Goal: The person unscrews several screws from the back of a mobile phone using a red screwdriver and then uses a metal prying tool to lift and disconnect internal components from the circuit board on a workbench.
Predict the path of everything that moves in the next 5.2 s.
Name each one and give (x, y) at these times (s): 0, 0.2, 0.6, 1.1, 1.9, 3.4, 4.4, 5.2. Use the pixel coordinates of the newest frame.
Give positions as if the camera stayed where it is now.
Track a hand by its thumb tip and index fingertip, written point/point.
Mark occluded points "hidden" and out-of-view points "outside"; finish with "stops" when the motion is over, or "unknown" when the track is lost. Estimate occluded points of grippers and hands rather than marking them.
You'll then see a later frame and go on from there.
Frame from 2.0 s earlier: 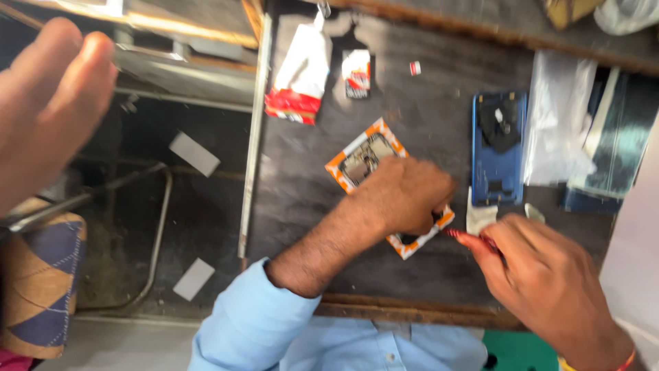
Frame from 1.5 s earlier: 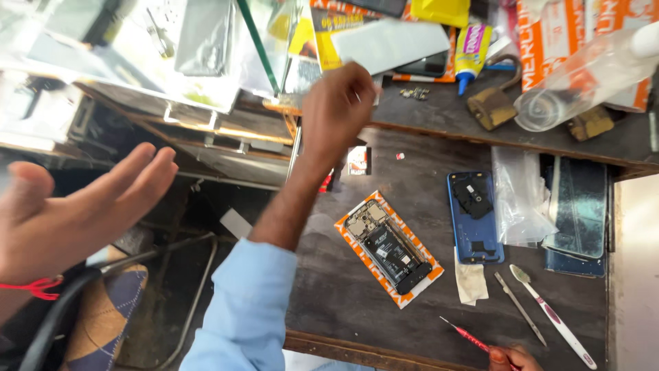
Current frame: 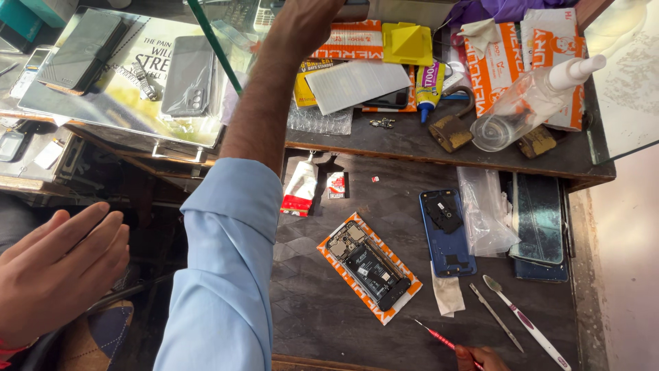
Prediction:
red precision screwdriver: (448, 343) (449, 346) (450, 344) (456, 349) (497, 338) (437, 295) (420, 280) (420, 279)
dark gray smartphone: (350, 10) (335, 53) (289, 182) (123, 297) hidden hidden hidden hidden
left hand: (334, 6)/outside (307, 14)/outside (260, 174)/(269, 162) (98, 318)/(106, 303) (377, 266)/(381, 241) (396, 268)/(399, 269) (399, 268)/(399, 267) (399, 275)/(407, 263)
right hand: (457, 339)/(462, 346) (455, 341)/(461, 347) (456, 335)/(461, 340) (464, 350)/(469, 357) (497, 344)/(508, 342) (447, 304)/(457, 296) (429, 293)/(428, 278) (432, 291)/(430, 274)

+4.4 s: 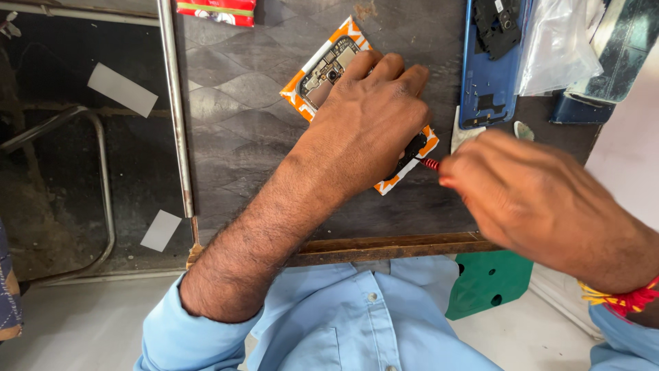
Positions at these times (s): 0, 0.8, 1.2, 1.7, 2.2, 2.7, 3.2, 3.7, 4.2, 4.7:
red precision screwdriver: (445, 170) (443, 166) (459, 164) (441, 165) (444, 171) (492, 172) (524, 208) (506, 208) (468, 170) (461, 165)
left hand: (399, 129)/(398, 127) (394, 138)/(413, 120) (398, 138)/(411, 123) (401, 138)/(412, 121) (398, 135)/(409, 120) (423, 164)/(421, 154) (456, 122)/(465, 118) (406, 148)/(442, 91) (402, 144)/(453, 80) (398, 135)/(447, 80)
right hand: (456, 192)/(461, 172) (460, 187)/(465, 163) (456, 185)/(476, 162) (459, 191)/(459, 165) (466, 188)/(456, 180) (489, 180)/(513, 174) (528, 209)/(546, 212) (507, 211)/(526, 208) (466, 179)/(483, 173) (461, 174)/(474, 166)

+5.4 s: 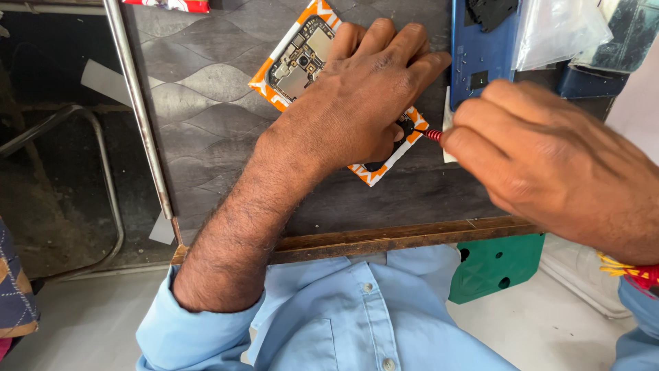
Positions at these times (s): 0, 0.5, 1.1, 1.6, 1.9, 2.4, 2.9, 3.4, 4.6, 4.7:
red precision screwdriver: (441, 137) (453, 135) (453, 132) (451, 139) (478, 139) (458, 144) (460, 142) (472, 142) (474, 195) (471, 194)
left hand: (391, 113)/(442, 56) (395, 114)/(442, 59) (399, 111)/(443, 63) (396, 115)/(440, 67) (397, 131)/(425, 107) (398, 120)/(410, 127) (400, 119)/(409, 127) (417, 134)/(414, 128) (452, 355)/(464, 335) (447, 352)/(459, 329)
right hand: (476, 161)/(458, 142) (463, 159)/(473, 142) (467, 150)/(470, 131) (474, 158)/(464, 140) (491, 153)/(490, 140) (471, 159)/(475, 144) (467, 158)/(473, 142) (478, 152)/(490, 143) (488, 203)/(492, 199) (486, 202)/(490, 198)

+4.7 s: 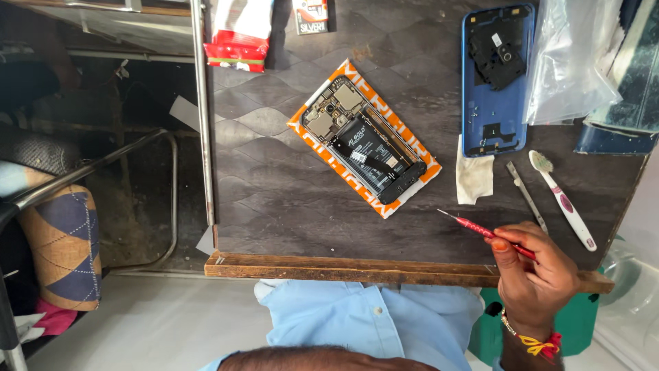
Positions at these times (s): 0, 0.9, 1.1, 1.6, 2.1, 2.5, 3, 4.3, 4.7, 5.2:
red precision screwdriver: (490, 235) (455, 230) (445, 250) stops
small black plastic speaker cover: (403, 182) (403, 182) (403, 182) (403, 182) (405, 182) (488, 194) (531, 40) (502, 20) stops
left hand: (423, 353)/(436, 332) (397, 329)/(421, 281) (367, 183)/(406, 138) (361, 171)/(402, 128) (357, 170)/(400, 124) (356, 179)/(411, 110) (362, 67)/(337, 7) (331, 38)/(302, 11) (325, 36)/(298, 19) (283, 21)/(260, 26)
right hand: (496, 238)/(502, 236) (455, 235)/(465, 221) (421, 219)/(443, 174) (393, 201)/(413, 149) (428, 183)/(431, 163) (519, 197)/(527, 182) (555, 56)/(569, 55) (529, 26)/(542, 7) (533, 17)/outside (469, 126)/(479, 119)

